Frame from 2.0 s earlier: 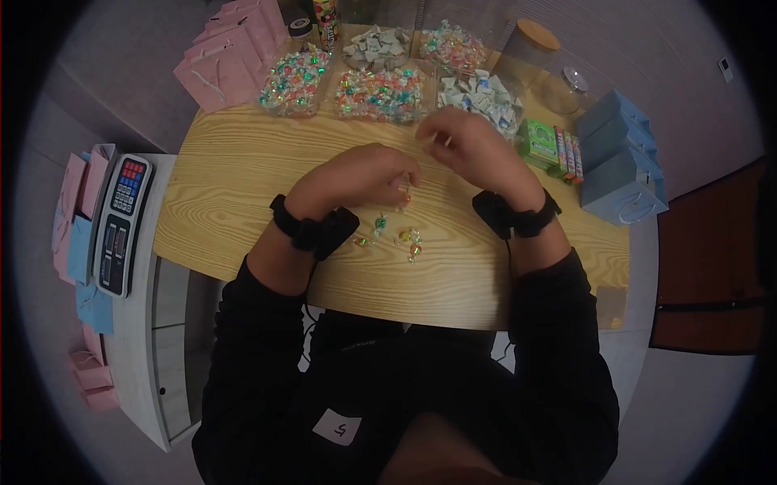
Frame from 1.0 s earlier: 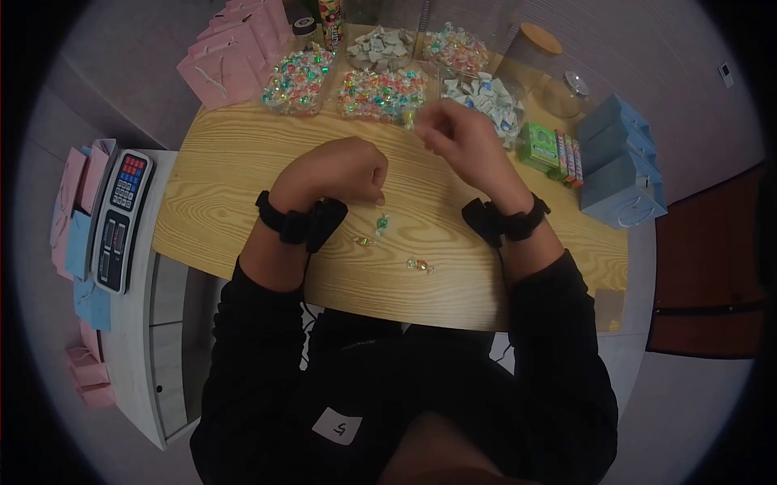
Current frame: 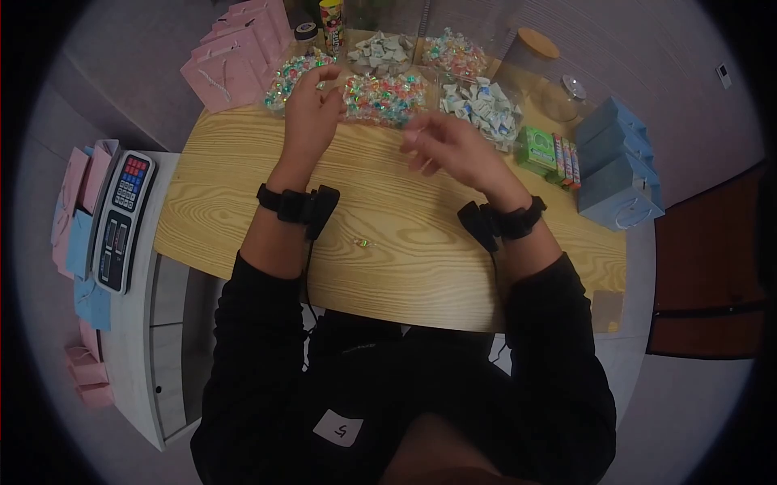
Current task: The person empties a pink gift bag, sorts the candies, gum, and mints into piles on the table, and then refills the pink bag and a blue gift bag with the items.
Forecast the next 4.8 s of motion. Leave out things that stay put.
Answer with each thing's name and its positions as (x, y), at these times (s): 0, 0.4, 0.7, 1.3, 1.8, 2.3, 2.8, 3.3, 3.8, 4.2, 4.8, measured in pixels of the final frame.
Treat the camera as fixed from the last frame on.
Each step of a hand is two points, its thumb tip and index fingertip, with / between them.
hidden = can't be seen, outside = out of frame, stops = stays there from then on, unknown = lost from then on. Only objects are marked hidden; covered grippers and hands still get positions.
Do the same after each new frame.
blue paper gift bag: (620, 194) (620, 194) (620, 194) (620, 194) (625, 204) (497, 163) (422, 172) (408, 163) (420, 157) (393, 139) (263, 168)
left hand: (339, 88)/(339, 70) (349, 94)/(347, 79) (365, 97)/(365, 85) (394, 126)/(397, 120) (408, 148)/(410, 142) (456, 217)/(439, 125) (402, 139)/(382, 108) (400, 119)/(373, 92) (447, 131)/(402, 71) (410, 96)/(373, 44) (221, 109)/(253, 88)
right hand: (411, 123)/(410, 128) (382, 241)/(376, 239) (420, 129)/(420, 100) (635, 171)/(640, 156) (643, 211)/(649, 202) (560, 129)/(549, 129) (485, 159)/(473, 171) (496, 166)/(481, 171) (495, 172)/(481, 173) stops

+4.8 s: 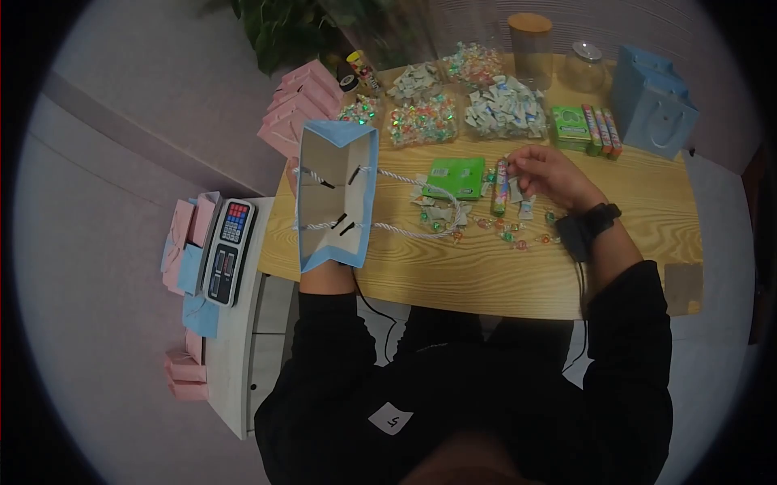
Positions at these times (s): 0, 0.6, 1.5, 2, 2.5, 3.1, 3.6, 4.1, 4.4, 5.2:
blue paper gift bag: (336, 196) (304, 172) (300, 196) (292, 174) (298, 151) (290, 153) stops
stack of green Doublemint gum packs: (455, 178) (455, 178) (455, 178) (455, 178) (455, 178) (454, 179) (453, 177) (439, 188) (438, 187) (456, 150)
left hand: (291, 158)/(314, 139) (285, 201)/(272, 176) (268, 217)/(255, 205) (276, 182)/(273, 168) (277, 158)/(276, 142) (443, 181)/(445, 153) (444, 186)/(444, 163) (443, 176)/(448, 169) (436, 161)/(442, 159) (451, 166)/(446, 148)

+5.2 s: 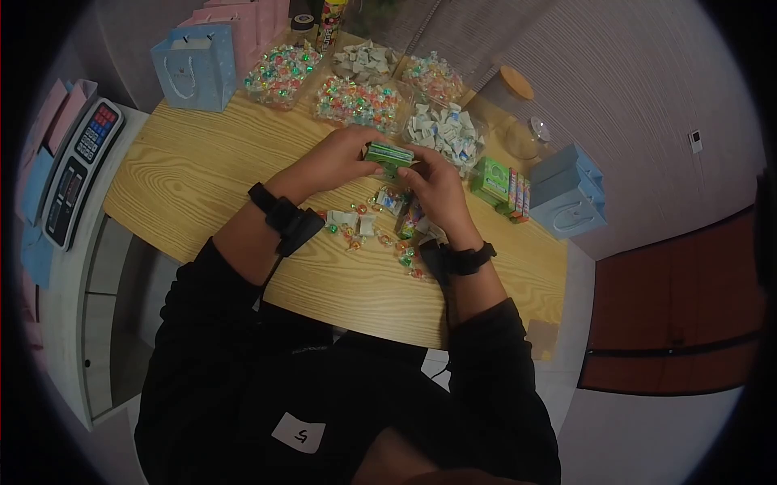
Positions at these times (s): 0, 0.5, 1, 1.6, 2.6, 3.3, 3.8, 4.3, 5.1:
stack of green Doublemint gum packs: (388, 155) (396, 159) (392, 185) (404, 178) (506, 174) (500, 174) (508, 173) stops
colorful candy roll: (408, 216) (408, 216) (408, 216) (408, 216) (408, 216) (408, 216) (413, 213) (472, 174) (520, 193)
left hand: (381, 170)/(382, 149) (393, 162)/(391, 150) (396, 179)/(395, 173) (392, 162)/(421, 154) (388, 148)/(406, 147) (395, 164)/(406, 157) (371, 139)/(383, 136) (376, 144)/(384, 141) (377, 149)/(384, 146)
right hand: (400, 172)/(405, 153) (416, 157)/(426, 136) (403, 217)/(400, 142) (404, 224)/(413, 132) (506, 200)/(509, 154) (496, 199)/(502, 153) (441, 196)/(426, 187) (493, 190)/(495, 174) (528, 193)/(522, 188)

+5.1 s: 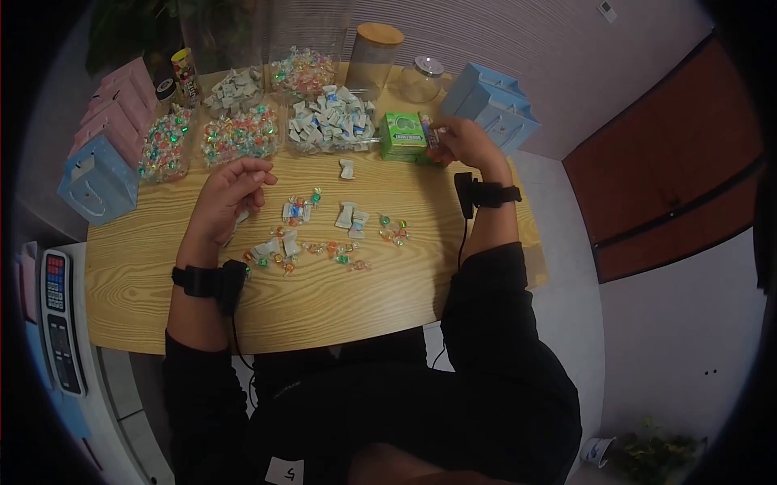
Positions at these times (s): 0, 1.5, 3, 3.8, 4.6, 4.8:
white wrapped mint: (347, 169) (347, 169) (326, 170) (339, 169) hidden hidden
white wrapped mint: (358, 224) (358, 224) (358, 224) (358, 224) (358, 224) (326, 232)
left hand: (260, 173)/(267, 166) (273, 201)/(270, 205) (278, 224)/(272, 205) (294, 228)/(301, 206) (279, 206)/(280, 208) (288, 214)/(288, 201)
right hand: (440, 133)/(432, 131) (361, 233)/(353, 210) (341, 177)/(333, 163) (346, 145)/(349, 135) (346, 201)/(338, 192) (342, 221)/(332, 216)

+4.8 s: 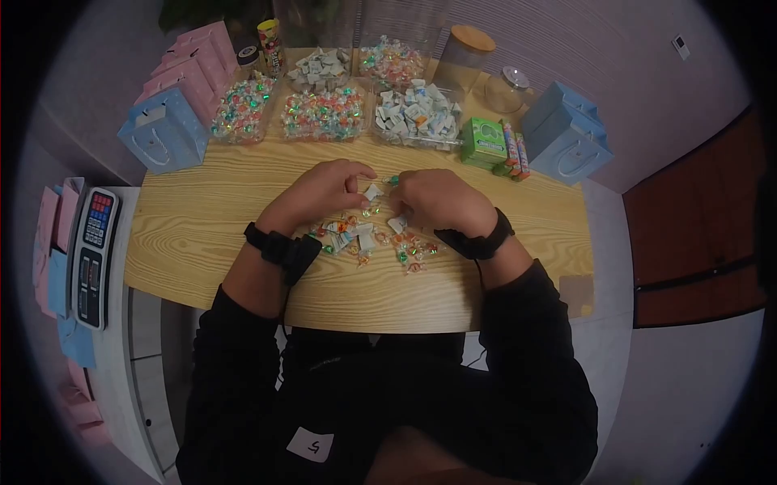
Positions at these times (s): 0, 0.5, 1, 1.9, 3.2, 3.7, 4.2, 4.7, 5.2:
white wrapped mint: (397, 223) (449, 122) hidden hidden hidden hidden hidden hidden hidden
white and blue wrapped mint: hidden hidden hidden (362, 244) (377, 205) (374, 203) hidden hidden hidden
left hand: (364, 198)/(366, 186) (355, 201)/(354, 187) (384, 97)/(378, 79) (355, 225)/(359, 210) (370, 192)/(375, 176) (362, 212)/(366, 206) (311, 198)/(305, 184) (358, 221)/(354, 206) (319, 203)/(321, 188)
right hand: (416, 215)/(407, 209) (444, 139)/(448, 130) (378, 238)/(372, 225) (381, 226)/(380, 214) (437, 129)/(438, 112) (387, 208)/(379, 195) (426, 141)/(430, 123) (393, 194)/(392, 181) (366, 132)/(367, 123)

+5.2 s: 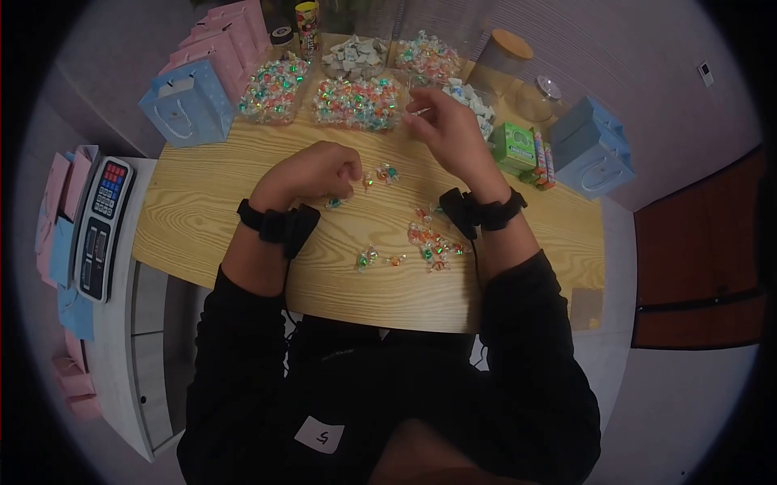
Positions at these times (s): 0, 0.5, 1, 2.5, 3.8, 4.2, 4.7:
green wrapped hard candy: (363, 262) (363, 262) (363, 262) (363, 262) (362, 243) (378, 247) (378, 247)
left hand: (348, 192)/(352, 176) (373, 196)/(370, 176) (368, 188)/(366, 181) (356, 129)/(352, 109) (388, 156)/(398, 143) (369, 172)/(375, 164) (344, 157)/(346, 148)
right hand: (406, 125)/(408, 116) (395, 189)/(395, 173) (396, 191)/(392, 176) (478, 267)/(470, 211) (366, 257)/(356, 237) (420, 200)/(420, 189) (399, 144)/(406, 136)

